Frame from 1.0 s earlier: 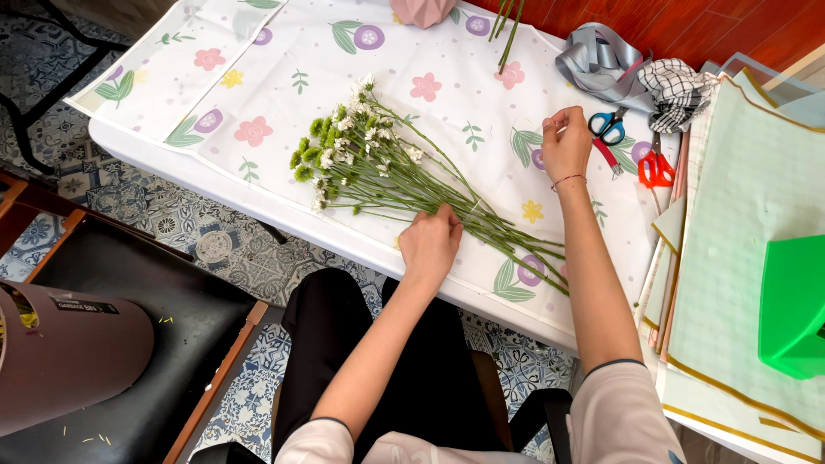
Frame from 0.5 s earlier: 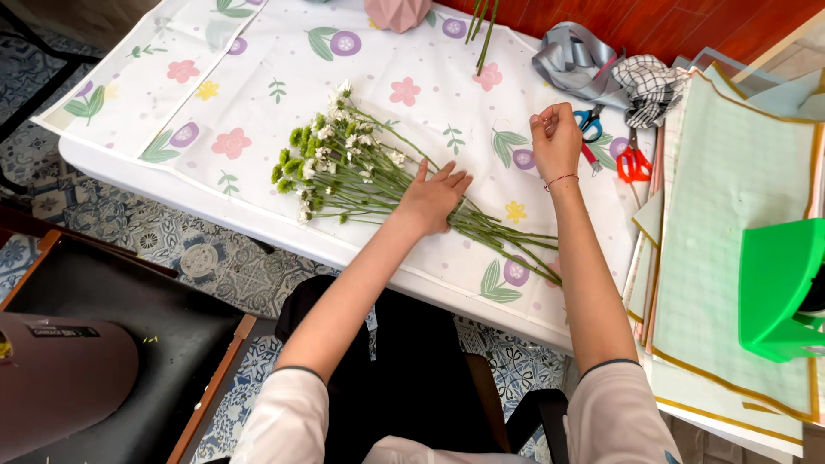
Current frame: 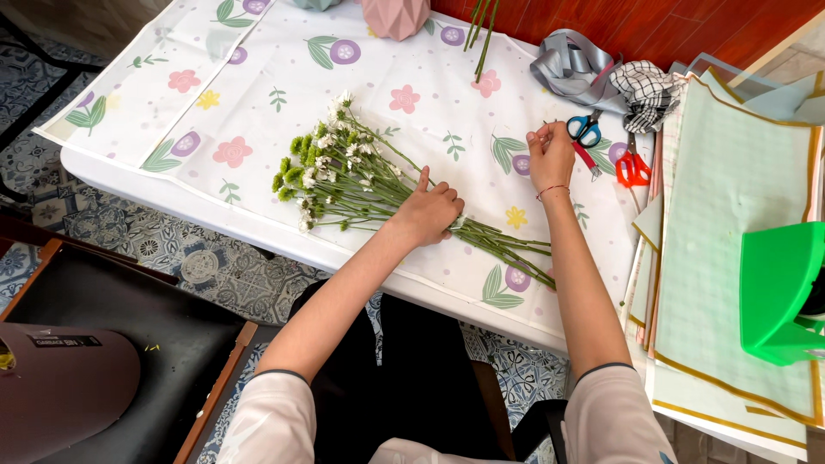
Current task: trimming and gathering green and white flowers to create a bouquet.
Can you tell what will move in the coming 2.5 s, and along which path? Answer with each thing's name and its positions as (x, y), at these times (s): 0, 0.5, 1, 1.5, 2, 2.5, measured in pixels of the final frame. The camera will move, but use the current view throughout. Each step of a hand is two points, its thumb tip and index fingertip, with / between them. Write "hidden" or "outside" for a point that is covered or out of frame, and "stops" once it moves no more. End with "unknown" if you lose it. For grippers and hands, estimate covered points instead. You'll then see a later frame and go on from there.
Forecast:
left hand: (445, 235)/(454, 209) (447, 233)/(464, 207) (457, 230)/(466, 227) (452, 227)/(456, 226) (447, 223)/(452, 219) (445, 230)/(463, 210)
right hand: (532, 134)/(539, 135) (516, 158)/(523, 159) (504, 175)/(512, 177) (516, 166)/(530, 143) (451, 236)/(465, 216) (462, 225)/(458, 222)

